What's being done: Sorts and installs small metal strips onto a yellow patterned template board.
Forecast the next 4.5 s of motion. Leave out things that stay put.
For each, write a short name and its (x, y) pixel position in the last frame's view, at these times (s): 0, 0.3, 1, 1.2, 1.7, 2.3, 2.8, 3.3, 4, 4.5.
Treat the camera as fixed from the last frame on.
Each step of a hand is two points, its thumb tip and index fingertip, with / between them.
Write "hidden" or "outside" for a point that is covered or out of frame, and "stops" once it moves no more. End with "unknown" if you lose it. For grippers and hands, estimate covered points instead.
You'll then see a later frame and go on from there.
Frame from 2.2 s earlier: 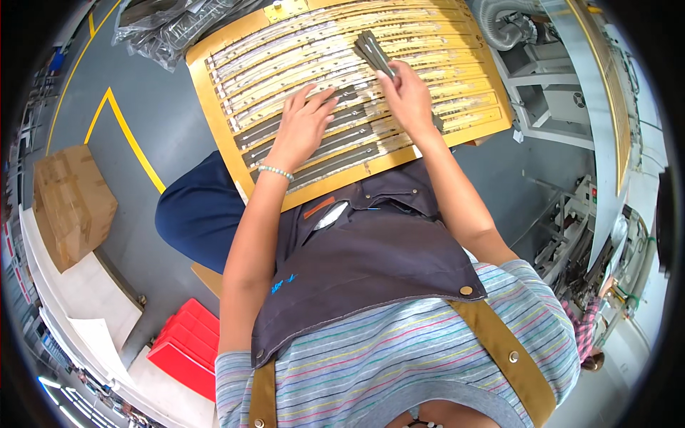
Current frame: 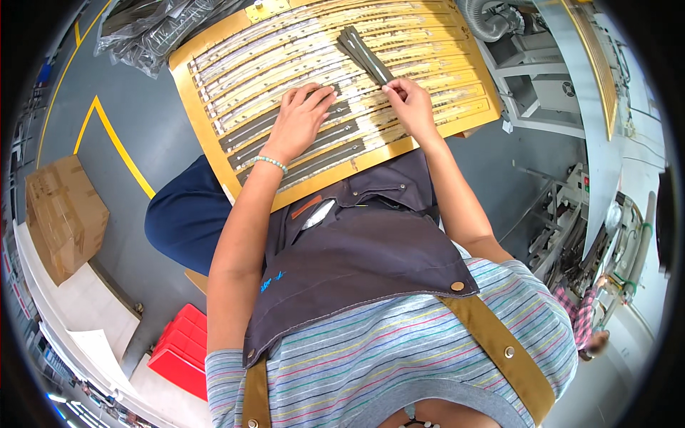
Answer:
dark grey zipper strip: hidden hidden hidden hidden hidden (387, 70) (355, 134) (310, 156) (270, 97) (269, 97)
left hand: (324, 115)/(334, 97) (325, 100)/(333, 94) (331, 92)/(329, 92) (331, 93)/(329, 93) (337, 90)/(331, 92) (341, 133)/(342, 127) (356, 140)/(341, 105) (266, 177)/(263, 179) (217, 123)/(215, 125) (218, 121)/(195, 120)
right hand: (381, 89)/(383, 90) (347, 90)/(344, 87) (380, 96)/(378, 92) (381, 98)/(379, 94) (390, 79)/(389, 74) (387, 67)/(390, 68) (353, 123)/(355, 123) (359, 138)/(355, 136) (313, 76)/(324, 77) (310, 77)/(319, 77)

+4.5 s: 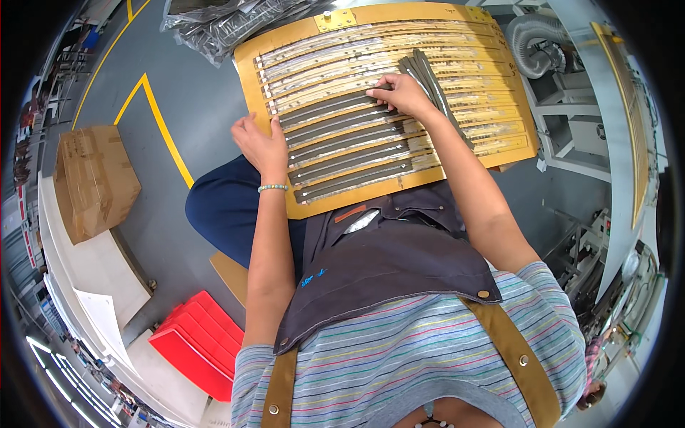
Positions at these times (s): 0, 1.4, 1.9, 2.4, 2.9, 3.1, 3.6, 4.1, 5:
dark grey zipper strip: hidden hidden hidden hidden hidden hidden hidden (444, 85) (331, 109)
left hand: (275, 120)/(252, 115) (277, 117)/(240, 110) (370, 113)/(381, 98) (375, 113)/(384, 96) (356, 123)/(357, 101) (296, 139)/(298, 117) (283, 138)/(283, 125) (341, 137)/(340, 119) (279, 121)/(281, 119)
right hand: (367, 93)/(375, 94) (367, 93)/(382, 81) (442, 115)/(457, 105) (437, 120)/(450, 105) (436, 122)/(447, 107) (433, 122)/(444, 105) (441, 92)/(446, 87) (441, 79)/(444, 79) (383, 104)/(384, 108)

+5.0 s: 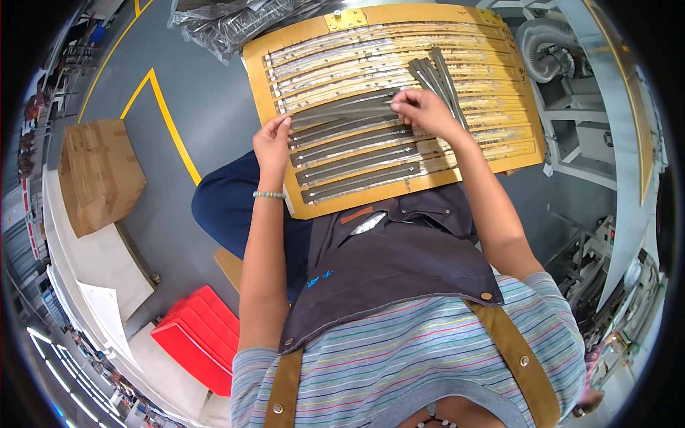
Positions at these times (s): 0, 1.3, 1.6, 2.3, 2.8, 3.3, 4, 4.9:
dark grey zipper strip: (340, 110) (330, 91) (332, 91) (333, 92) (344, 89) (323, 94) (323, 93) (339, 87)
left hand: (288, 120)/(289, 118) (284, 98)/(249, 101) (283, 98)/(250, 100) (282, 98)/(248, 101) (324, 98)/(315, 79) (372, 100)/(383, 83) (384, 97)/(392, 81) (282, 101)/(277, 110)
right hand: (392, 107)/(393, 111) (373, 73)/(380, 73) (373, 75)/(379, 75) (374, 76)/(381, 76) (402, 71)/(414, 64) (412, 83)/(416, 75) (412, 83)/(414, 77) (317, 124)/(310, 100)

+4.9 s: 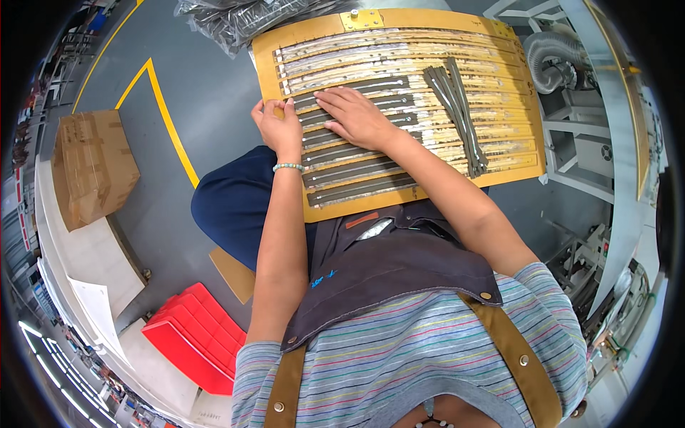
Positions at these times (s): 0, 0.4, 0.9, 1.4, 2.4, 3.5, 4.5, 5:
dark grey zipper strip: hidden hidden hidden (468, 90) (347, 92) (337, 76) stops
left hand: (289, 99)/(284, 109) (275, 103)/(263, 104) (274, 111)/(258, 109) (325, 114)/(320, 102) (290, 105)/(289, 104) (281, 91)/(273, 87) (288, 86)/(256, 76) (287, 86)/(254, 77)
right hand: (325, 126)/(319, 101) (305, 130)/(297, 106) (311, 132)/(308, 107) (463, 93)/(467, 97) (397, 89)/(399, 92) (378, 68)/(387, 70) stops

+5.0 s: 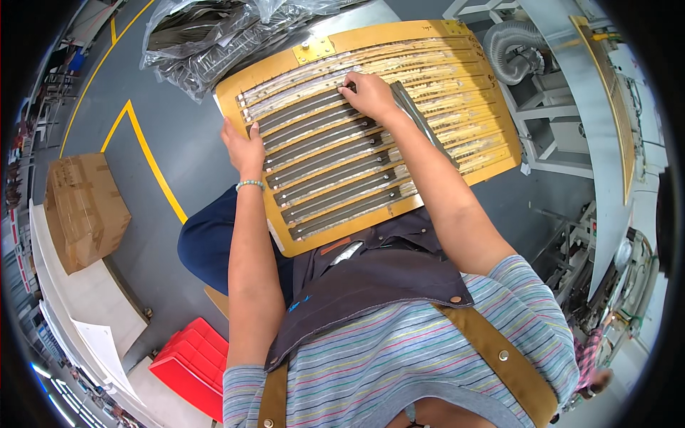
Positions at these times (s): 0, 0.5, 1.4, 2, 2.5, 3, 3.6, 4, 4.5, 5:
dark grey zipper strip: (302, 109) (302, 108) (293, 111) (286, 113) (297, 110) (296, 109) (300, 105) stops
left hand: (254, 124)/(223, 118) (253, 124)/(223, 119) (343, 114)/(351, 95) (330, 115)/(340, 95) (253, 132)/(236, 130) (255, 124)/(248, 129) (254, 127)/(245, 126) (254, 125)/(225, 119) (255, 120)/(227, 115) (344, 139)/(339, 114)
right hand: (339, 91)/(346, 88) (339, 90)/(346, 87) (378, 85)/(381, 84) (378, 84)/(380, 84) (332, 116)/(330, 103) (303, 139)/(299, 112) (277, 150)/(273, 124) (268, 149)/(265, 122) (428, 118)/(431, 111) (417, 121)/(417, 118)

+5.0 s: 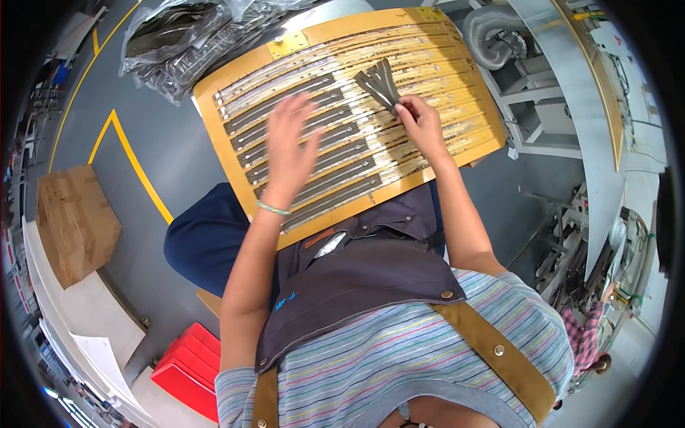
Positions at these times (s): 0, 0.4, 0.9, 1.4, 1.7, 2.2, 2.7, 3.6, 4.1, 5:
dark grey zipper strip: (397, 101) (332, 159) (282, 106) (272, 89) (273, 88) (275, 88) (276, 89) (266, 94) (269, 91) (273, 87)
left hand: (321, 129)/(314, 104) (320, 169)/(317, 170) (228, 122)/(228, 125) (223, 109)/(219, 114) (225, 106)/(204, 109) (231, 104)/(197, 109) (230, 103)/(197, 107) (315, 86)/(323, 72) (324, 85)/(327, 70) (198, 135)/(199, 124)
right hand: (395, 108)/(396, 105) (343, 158)/(343, 154) (328, 89)/(335, 92) (310, 67)/(319, 68) (308, 68)/(318, 68) (310, 68)/(317, 65) (311, 68)/(318, 65) (355, 67)/(365, 55) (359, 68)/(366, 56) (383, 71)/(387, 70)

